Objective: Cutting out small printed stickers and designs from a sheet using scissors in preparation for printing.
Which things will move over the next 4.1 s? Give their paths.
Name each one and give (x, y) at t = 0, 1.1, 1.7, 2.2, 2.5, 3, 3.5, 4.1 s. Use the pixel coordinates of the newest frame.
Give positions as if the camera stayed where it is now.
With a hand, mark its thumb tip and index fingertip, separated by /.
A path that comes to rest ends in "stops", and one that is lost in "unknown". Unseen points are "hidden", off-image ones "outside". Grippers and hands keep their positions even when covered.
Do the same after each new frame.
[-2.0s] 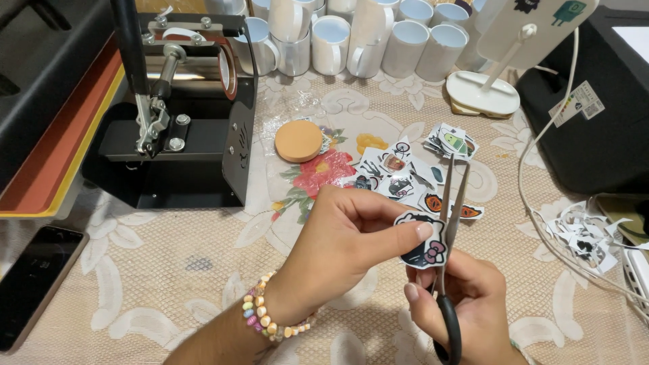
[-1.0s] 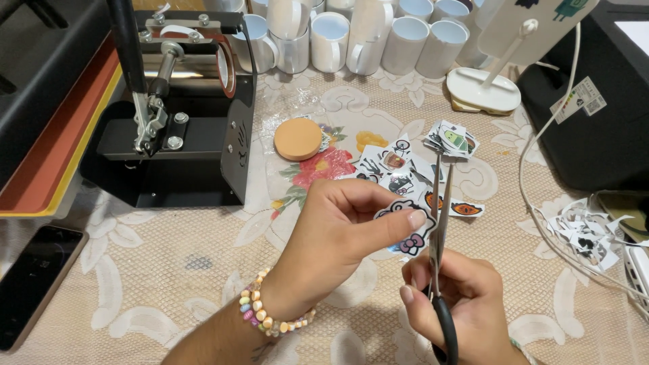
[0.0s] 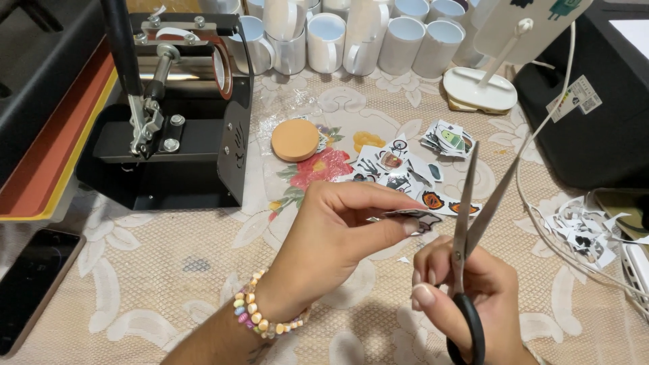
black-handled scissors: (459, 266) (440, 295) (384, 322) (371, 341) stops
trimmed black cat sticker with pink bow: (411, 220) (360, 241) (315, 268) (325, 271) (325, 271) (325, 271) (325, 271) (319, 267)
left hand: (416, 228)/(424, 208) (368, 237)/(365, 239) (309, 255)/(311, 248) (341, 252)/(335, 253) (343, 260)/(344, 253) (344, 261)/(347, 257) (340, 252)/(341, 246) (319, 274)/(317, 257)
right hand: (416, 285)/(437, 286) (399, 304)/(404, 277) outside/(389, 328) outside/(369, 336) (412, 271)/(410, 251) (407, 271)/(406, 270) (357, 260)/(356, 259) (479, 225)/(483, 233)

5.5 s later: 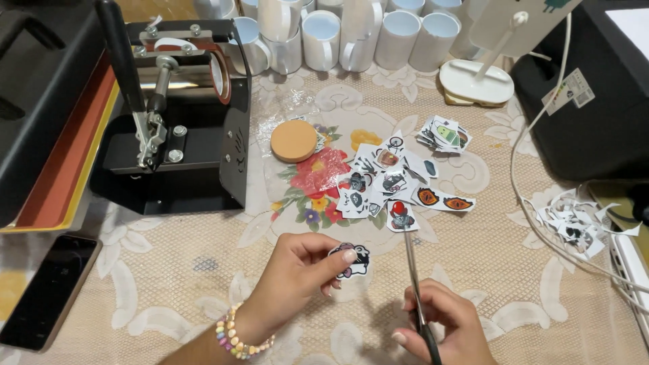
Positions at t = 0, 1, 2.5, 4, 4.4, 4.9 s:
black-handled scissors: (419, 309) (405, 283) (401, 281) (404, 290) (402, 289) (409, 289)
trimmed black cat sticker with pink bow: (350, 261) (381, 251) (375, 250) (378, 261) (378, 262) (383, 268)
left hand: (354, 256)/(354, 265) (394, 251)/(380, 273) (388, 253)/(379, 269) (387, 266)/(383, 267) (387, 268)/(377, 273) (391, 274)/(389, 274)
right hand: (394, 335)/(407, 312) (372, 291)/(383, 289) (369, 286)/(379, 282) (374, 292)/(372, 273) (376, 296)/(386, 265) (380, 295)/(390, 261)

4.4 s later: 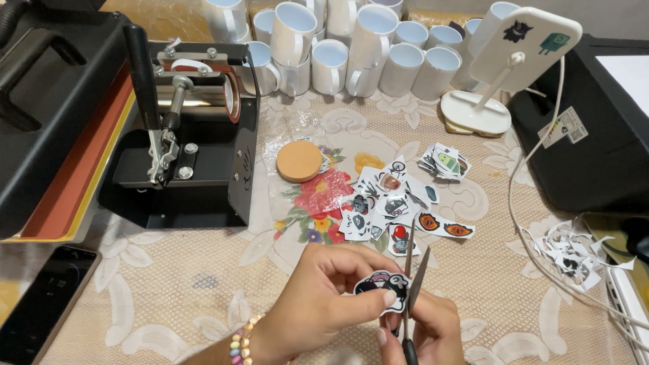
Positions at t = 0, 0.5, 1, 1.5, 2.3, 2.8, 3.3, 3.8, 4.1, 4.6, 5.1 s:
black-handled scissors: (406, 319) (411, 319) (459, 296) (422, 305) (396, 334) stops
trimmed black cat sticker with pink bow: (382, 291) (388, 298) (387, 289) (363, 271) (307, 227) (324, 247) (334, 235) (328, 225) (318, 221) (318, 209) (317, 184)
left hand: (392, 297)/(381, 302) (396, 304)/(393, 304) (395, 294)/(376, 299) (370, 277)/(369, 276) (307, 233)/(309, 246) (327, 255)/(310, 271) (316, 224)/(307, 217) (296, 215)/(305, 207) (293, 210)/(298, 206) (299, 207)/(305, 204) (303, 208)/(309, 199)
right hand: (378, 325)/(389, 294) (382, 324)/(392, 289) (412, 309)/(429, 305) (395, 309)/(405, 291) (394, 335)/(393, 333) (340, 268)/(334, 261) (343, 245)/(346, 248) (336, 236)/(341, 236) (327, 231)/(332, 231) (324, 219)/(325, 217) (323, 200)/(321, 192)

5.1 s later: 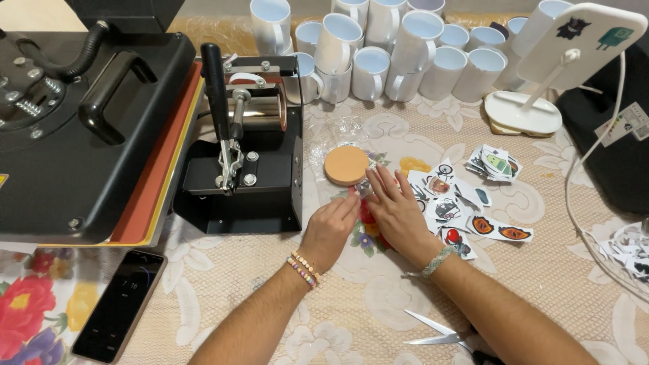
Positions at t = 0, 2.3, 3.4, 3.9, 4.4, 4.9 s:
black-handled scissors: (456, 339) (456, 339) (452, 314) (461, 362) (455, 346) (527, 294)
black cat sticker on square white paper: (446, 210) (446, 210) (446, 210) (446, 210) (447, 210) (454, 231)
left hand: (353, 213)/(360, 204) (359, 226)/(362, 217) (466, 305)/(468, 303) (425, 217)/(423, 194) (440, 218)/(430, 203) (454, 239)/(439, 253)
right hand: (372, 204)/(369, 197) outside/(446, 360) (528, 342)/(462, 321) outside outside (502, 307)/(525, 304)

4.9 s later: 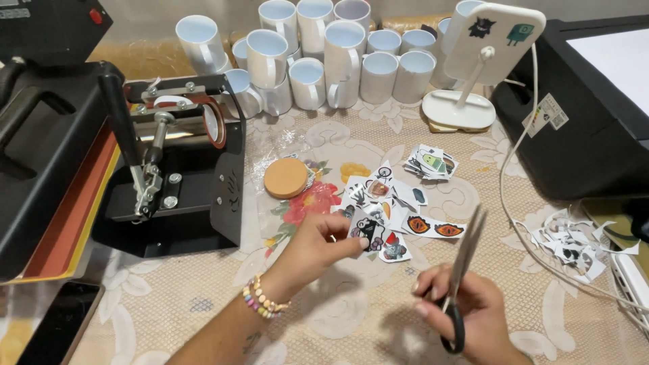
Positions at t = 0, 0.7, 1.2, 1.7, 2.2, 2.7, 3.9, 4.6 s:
black-handled scissors: (453, 289) (436, 248) (441, 240) (449, 247) (405, 287) (405, 288) (406, 287) (413, 286)
black cat sticker on square white paper: (367, 234) (344, 272) (358, 253) (372, 241) (369, 242) (368, 241) (370, 242) (377, 245)
left hand: (369, 241)/(354, 257) (356, 282)/(358, 278) (374, 262)/(374, 252) (386, 246)/(384, 259) (383, 247)/(374, 263) (382, 245)/(368, 262) (385, 248)/(363, 267) (391, 248)/(379, 265)
right hand: (417, 305)/(437, 301) (389, 261)/(414, 258) (388, 259)/(413, 258) (393, 263)/(418, 265) (371, 300)/(379, 285) (375, 301)/(397, 263) (378, 298)/(399, 263) (383, 299)/(404, 268)

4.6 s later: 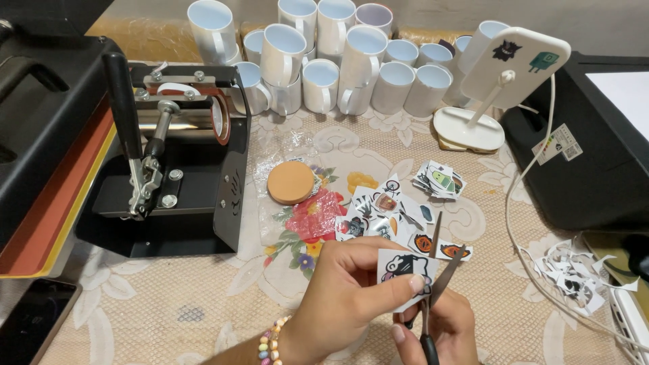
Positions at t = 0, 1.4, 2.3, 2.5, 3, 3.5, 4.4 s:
black-handled scissors: (426, 314) (422, 311) (417, 318) (412, 319) (416, 319) (416, 324) (422, 318)
black cat sticker on square white paper: (406, 276) (399, 269) (391, 271) (382, 276) (386, 276) (387, 282) (393, 290)
left hand: (424, 282)/(409, 299) (418, 279)/(404, 294) (408, 282)/(395, 291) (397, 292)/(373, 297) (393, 272)/(377, 284) (397, 281)/(385, 289) (402, 285)/(408, 271)
right hand: (398, 328)/(422, 297) (397, 323)/(419, 283) (390, 325)/(387, 313) (384, 338)/(405, 342) (388, 340)/(411, 345) (388, 340)/(407, 345) (396, 339)/(394, 327)

